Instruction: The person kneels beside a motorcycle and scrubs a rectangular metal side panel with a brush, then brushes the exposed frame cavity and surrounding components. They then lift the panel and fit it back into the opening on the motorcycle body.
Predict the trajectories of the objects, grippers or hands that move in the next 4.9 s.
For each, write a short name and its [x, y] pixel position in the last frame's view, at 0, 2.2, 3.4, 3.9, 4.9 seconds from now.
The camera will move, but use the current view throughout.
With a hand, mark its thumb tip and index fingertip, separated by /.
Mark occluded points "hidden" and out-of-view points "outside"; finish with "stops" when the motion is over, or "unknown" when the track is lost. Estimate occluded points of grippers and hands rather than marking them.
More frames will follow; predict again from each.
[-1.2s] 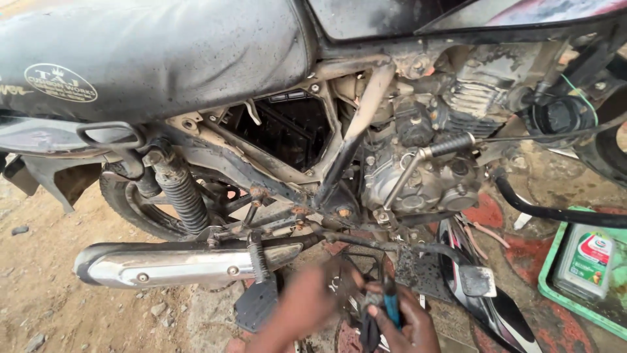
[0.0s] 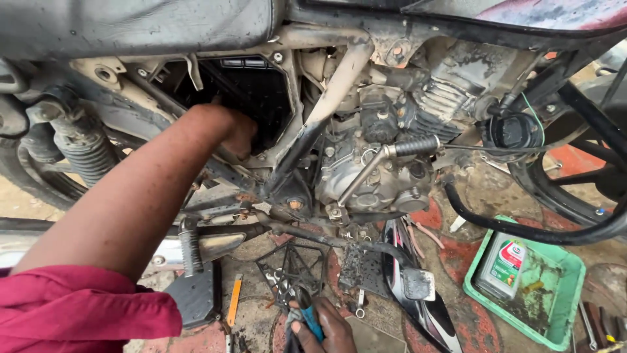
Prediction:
blue-handled paintbrush: [310, 316] hidden hidden [540, 275] [483, 274]
dark grey cleaning rag: [296, 333] hidden [318, 325] [169, 181] [171, 212]
left hand: [238, 158]/[242, 143] [238, 148]/[249, 141] [302, 306]/[301, 291] [204, 212]/[170, 183] [189, 210]/[166, 198]

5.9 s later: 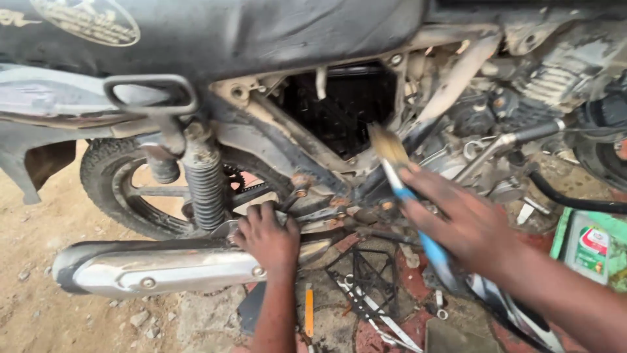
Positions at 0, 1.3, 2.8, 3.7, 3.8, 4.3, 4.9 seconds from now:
blue-handled paintbrush: [409, 204] [348, 105] [332, 98] [320, 86] [322, 90] [344, 94] [327, 76]
right hand: [422, 209]/[410, 198] [333, 125]/[321, 119] [311, 88]/[320, 87] [304, 97]/[315, 78] [305, 97]/[315, 82] [325, 94]/[342, 86] [313, 86]/[325, 71]

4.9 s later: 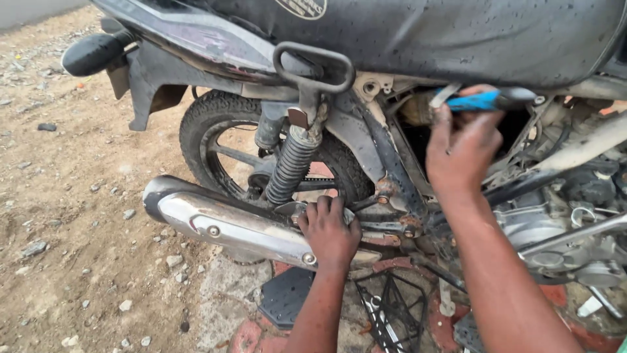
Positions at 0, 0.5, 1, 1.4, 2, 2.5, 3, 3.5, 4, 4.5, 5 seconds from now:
blue-handled paintbrush: [464, 102] [469, 120] [458, 175] [456, 193] [588, 157] [613, 194] [498, 189] [544, 204] [458, 206] [425, 198] [443, 208]
right hand: [444, 107]/[465, 97] [441, 117]/[468, 110] [456, 178]/[458, 157] [465, 207]/[455, 182] [569, 158]/[594, 162] [552, 173]/[586, 173] [500, 187]/[516, 186] [510, 185]/[527, 191] [448, 202]/[458, 198] [427, 201]/[420, 178] [438, 215]/[434, 201]

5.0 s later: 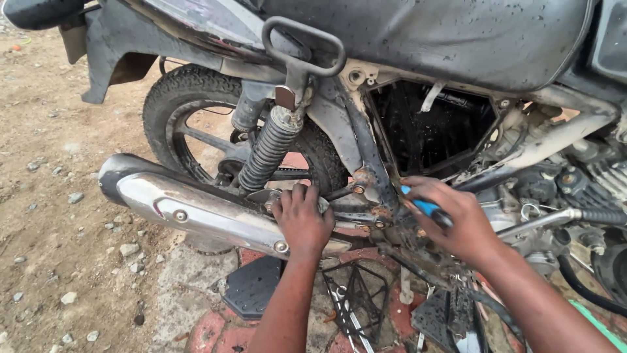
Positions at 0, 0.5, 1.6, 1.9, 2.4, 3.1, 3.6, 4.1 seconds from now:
blue-handled paintbrush: [416, 200] [382, 149] [381, 173] [404, 144] [381, 129] [365, 141] [421, 138] [434, 143]
right hand: [411, 207]/[409, 193] [386, 166]/[380, 149] [383, 188]/[369, 163] [397, 153]/[384, 139] [395, 146]/[378, 125] [371, 148]/[359, 128] [426, 138]/[424, 122] [439, 151]/[447, 139]

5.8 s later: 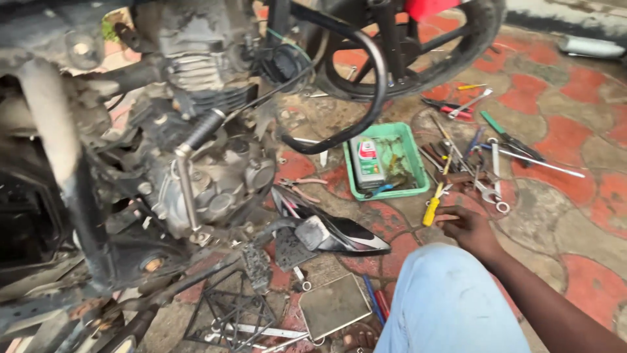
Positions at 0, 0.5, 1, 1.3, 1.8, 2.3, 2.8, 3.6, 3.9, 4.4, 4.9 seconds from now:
dark grey cleaning rag: hidden [287, 330] outside outside [55, 154] [116, 203] [66, 258] [120, 326] [22, 230] outside outside
right hand: [442, 225]/[437, 213] [349, 297]/[321, 276] outside outside [48, 154]/[51, 134] [121, 232]/[128, 230] [16, 207]/[9, 204] [115, 314]/[111, 296] [44, 245]/[32, 222] outside outside

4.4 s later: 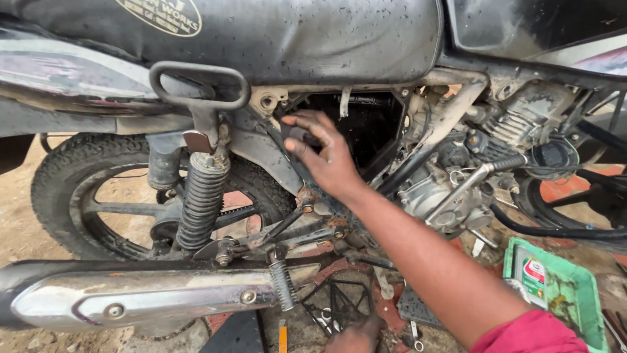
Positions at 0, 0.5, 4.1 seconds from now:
dark grey cleaning rag: [297, 135] [344, 144] [391, 133]
left hand: [375, 333]/[377, 324] [399, 346]/[389, 335] outside/[393, 350]
right hand: [289, 145]/[286, 123] [329, 145]/[332, 131] [369, 152]/[400, 125]

